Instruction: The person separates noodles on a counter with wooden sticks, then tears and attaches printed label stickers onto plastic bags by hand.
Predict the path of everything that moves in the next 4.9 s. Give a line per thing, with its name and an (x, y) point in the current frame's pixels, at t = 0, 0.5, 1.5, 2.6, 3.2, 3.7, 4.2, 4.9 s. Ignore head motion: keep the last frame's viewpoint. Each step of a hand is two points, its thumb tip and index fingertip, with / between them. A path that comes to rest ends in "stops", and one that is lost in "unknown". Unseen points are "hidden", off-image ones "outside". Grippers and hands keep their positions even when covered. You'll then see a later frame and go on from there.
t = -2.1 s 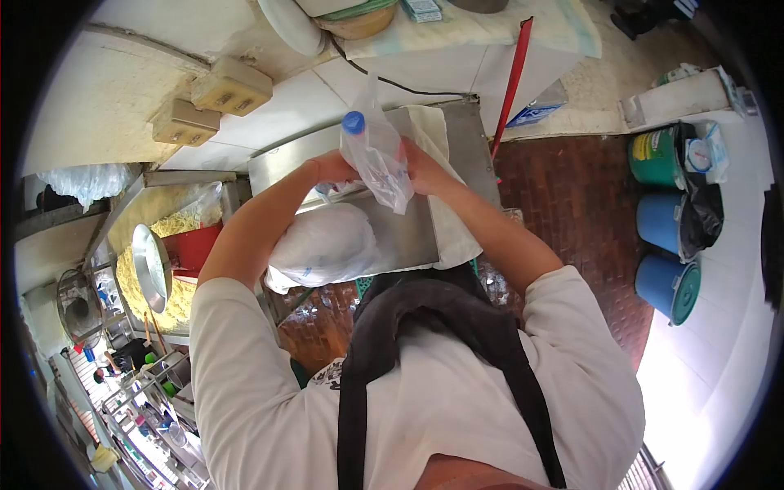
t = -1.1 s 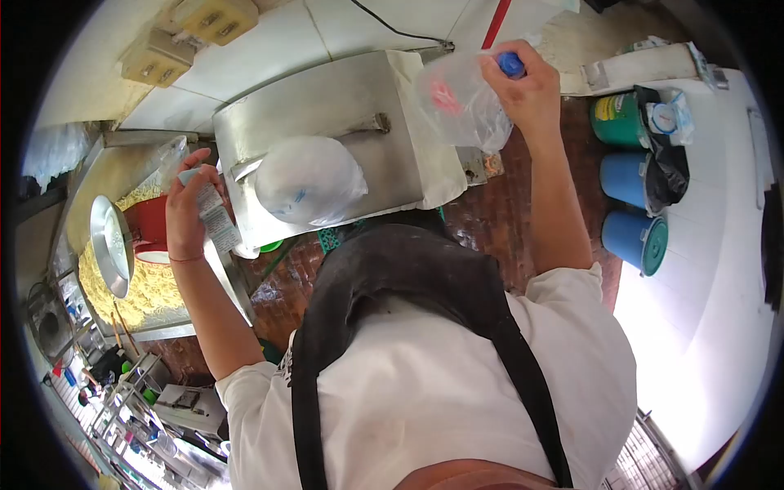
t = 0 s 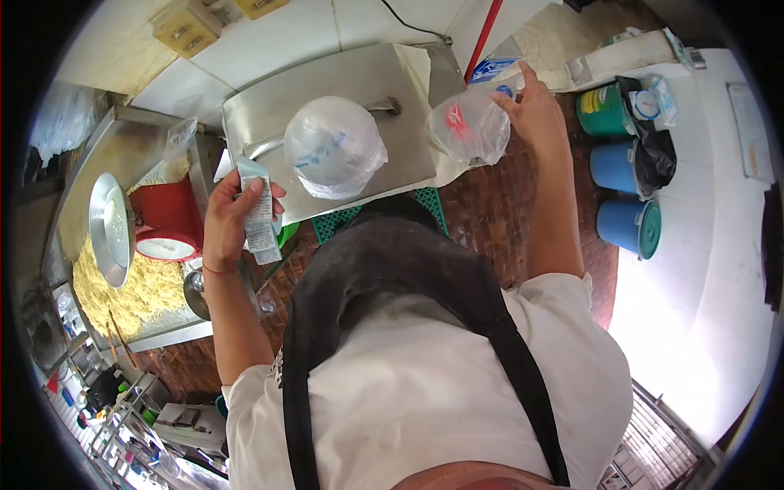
strip of printed labels on light blue backing: (258, 212) (272, 220) (320, 214) (325, 193) (323, 197) (328, 181) (332, 163) (336, 170)
blue-capped bottle draped in clear plastic: (473, 124) (471, 118) (473, 107) stops
left hand: (261, 181)/(268, 178) (266, 185)/(279, 182) (325, 183)/(331, 179) (329, 209)/(323, 193) (337, 203)/(330, 191) (321, 191)/(317, 180) (346, 165)/(339, 166) (347, 183)/(340, 171)
right hand: (493, 95)/(524, 67) (486, 94)/(495, 81) (343, 180)/(334, 156) (348, 195)/(351, 182) (345, 198)/(350, 184) (362, 173)/(362, 168) (352, 171)/(354, 150) (363, 161)/(361, 154)

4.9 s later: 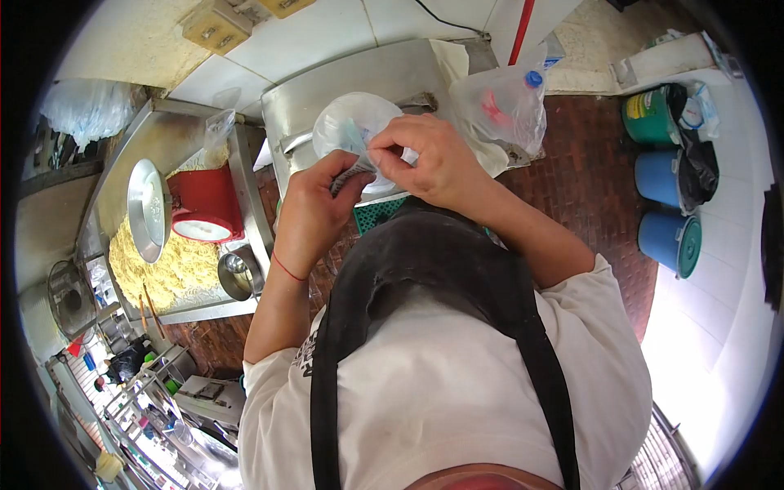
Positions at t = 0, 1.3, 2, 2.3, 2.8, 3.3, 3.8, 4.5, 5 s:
strip of printed labels on light blue backing: (354, 165) (316, 104) (321, 108) (321, 111) (313, 101) (154, 154) (448, 123) (459, 96) (438, 97)
clear plastic bag with blue print: (353, 125) (353, 125) (372, 137) (372, 134) (383, 130) (334, 80) (550, 165) (518, 95) (510, 99)
white printed label sticker: (365, 160) (387, 143) (377, 123) (380, 120) (389, 112) (504, 151) (596, 201) (532, 92) hidden
left hand: (365, 179)/(360, 167) (348, 117)/(318, 124) (351, 119)/(320, 127) (348, 116)/(319, 126) (330, 109)/(314, 106) (191, 143)/(192, 113) (471, 106)/(473, 104) (474, 89)/(470, 94) (454, 101)/(448, 96)
right hand: (379, 158)/(377, 151) (395, 148)/(394, 138) (380, 108)/(399, 86) (372, 124)/(398, 83) (512, 74)/(529, 46) (424, 107)/(418, 96) (530, 102)/(528, 78) (531, 89)/(526, 81) (531, 106)/(534, 94)

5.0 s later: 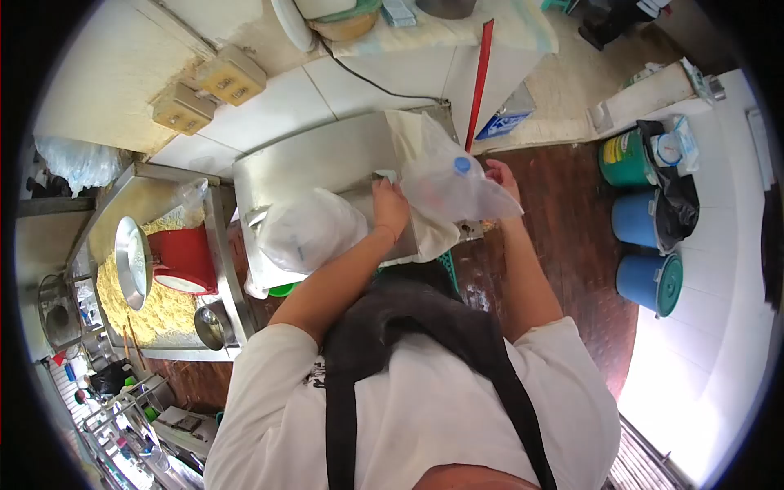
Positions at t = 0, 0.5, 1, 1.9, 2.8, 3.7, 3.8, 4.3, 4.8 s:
strip of printed labels on light blue backing: (385, 179) (413, 245) (391, 269) (272, 308) (278, 307) (270, 229) (277, 217) (280, 218) (284, 222)
white printed label sticker: hidden hidden hidden (273, 304) (283, 312) (324, 241) (308, 250) (314, 235) (299, 236)
left hand: (399, 183)/(395, 177) (427, 218)/(426, 191) (405, 248)/(408, 235) (275, 315)/(276, 304) (287, 320)/(282, 310) (270, 243)/(252, 219) (278, 235)/(265, 213) (273, 235)/(267, 219) (277, 229)/(271, 215)
right hand: (481, 180)/(485, 166) (449, 187)/(448, 167) (473, 230)/(477, 218) (278, 323)/(273, 317) (282, 321)/(287, 311) (335, 251)/(334, 246) (323, 258)/(317, 254) (329, 219)/(353, 195) (290, 254)/(338, 202)

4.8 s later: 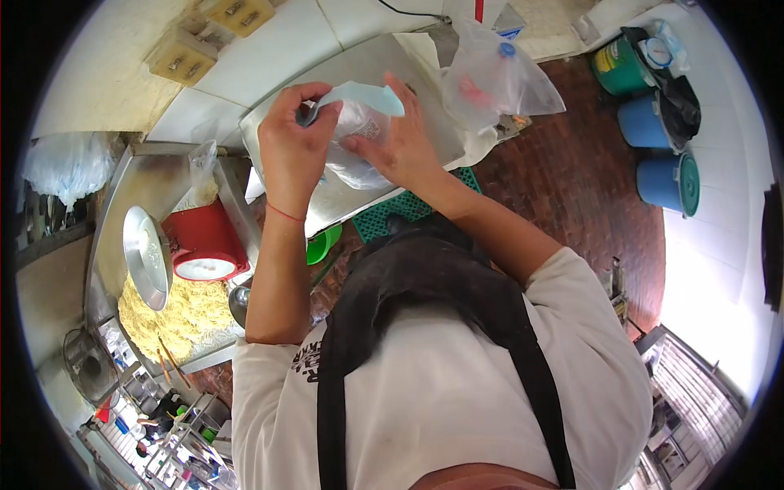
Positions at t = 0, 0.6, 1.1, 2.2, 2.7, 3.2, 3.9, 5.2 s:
strip of printed labels on light blue backing: (343, 96) (307, 89) (167, 113) (496, 82) (463, 124) (446, 143) (451, 120) (447, 141)
clear plastic bag with blue print: (359, 141) (354, 132) (321, 92) (575, 80) (481, 81) (453, 88) (472, 83) (469, 80)
white printed label sticker: (355, 122) (325, 102) (291, 81) hidden (503, 86) hidden hidden hidden
left hand: (335, 103)/(324, 92) (301, 90)/(288, 95) (159, 90)/(177, 79) (493, 57)/(506, 76) (455, 74)/(454, 68) (444, 94)/(437, 97) (464, 106)/(458, 106) (437, 110)/(445, 115)
right hand: (347, 145)/(394, 78) (404, 106)/(423, 74) (410, 118)/(402, 111) (554, 43)/(544, 37) (507, 42)/(505, 49) (475, 86)/(477, 84) (509, 106)/(496, 87) (500, 84)/(492, 84)

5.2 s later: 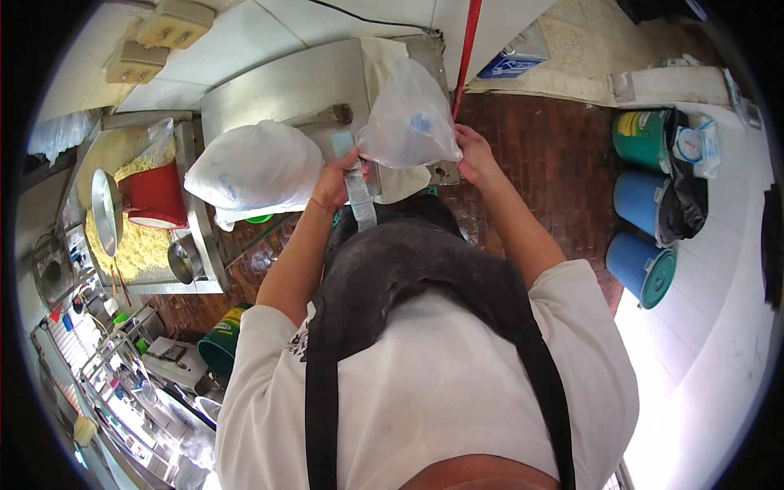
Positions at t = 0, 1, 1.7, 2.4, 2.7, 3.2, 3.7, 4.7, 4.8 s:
strip of printed labels on light blue backing: (355, 184) (383, 180) (325, 202) (232, 265) (232, 259) (222, 261) (234, 257) (198, 174) (198, 169)
clear plastic bag with blue print: (409, 120) (413, 119) (420, 134) stops
white printed label sticker: hidden hidden hidden hidden (237, 254) (222, 264) (235, 263) (260, 201) (252, 196)
left hand: (356, 149)/(365, 155) (395, 138)/(397, 131) (333, 176)/(341, 182) (217, 262)/(254, 260) (225, 263)/(237, 254) (226, 268)/(231, 261) (232, 268)/(235, 250) (201, 194)/(185, 173) (199, 190)/(182, 171)
right hand: (452, 130)/(446, 125) (422, 148)/(424, 116) (451, 205)/(447, 197) (231, 269)/(236, 245) (239, 251)/(249, 229) (218, 277)/(220, 271) (241, 264)/(245, 261) (268, 208)/(272, 205) (262, 204)/(265, 202)

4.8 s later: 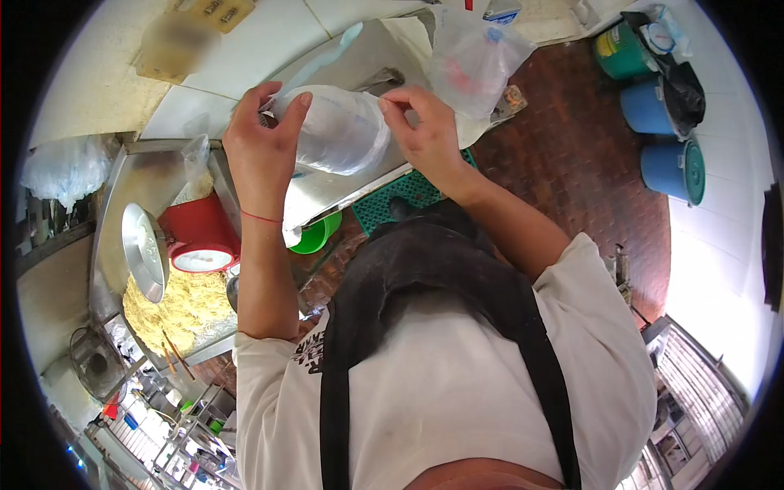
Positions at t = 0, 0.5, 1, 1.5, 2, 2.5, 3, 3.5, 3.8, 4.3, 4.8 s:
strip of printed labels on light blue backing: (304, 76) (295, 78) (290, 83) (296, 80) (282, 96) (204, 96) (154, 195) (336, 92) (422, 76) (480, 67) (447, 56)
clear plastic bag with blue print: (338, 130) (335, 131) (335, 130) (328, 126) (334, 128) (310, 121) (257, 101) (439, 78) (536, 135) (545, 112) (496, 107)
white printed label sticker: (369, 103) (343, 109) (340, 113) (340, 109) (342, 107) (288, 96) (237, 105) (508, 184) (568, 215) hidden hidden
left hand: (306, 97)/(277, 89) (301, 95)/(273, 96) (302, 97)/(273, 96) (300, 93)/(276, 94) (285, 106)/(266, 88) (219, 82)/(190, 73) (75, 227)/(45, 185) (311, 140)/(292, 60) (437, 68)/(421, 44) (507, 62)/(498, 51) (441, 43)/(445, 48)
right hand: (382, 109)/(386, 104) (356, 110)/(359, 90) (343, 89)/(359, 77) (329, 130)/(357, 66) (381, 94)/(395, 69) (383, 109)/(383, 104) (383, 83)/(362, 83) (462, 50)/(441, 40) (490, 57)/(473, 49) (508, 54)/(494, 55) (516, 55)/(508, 61)

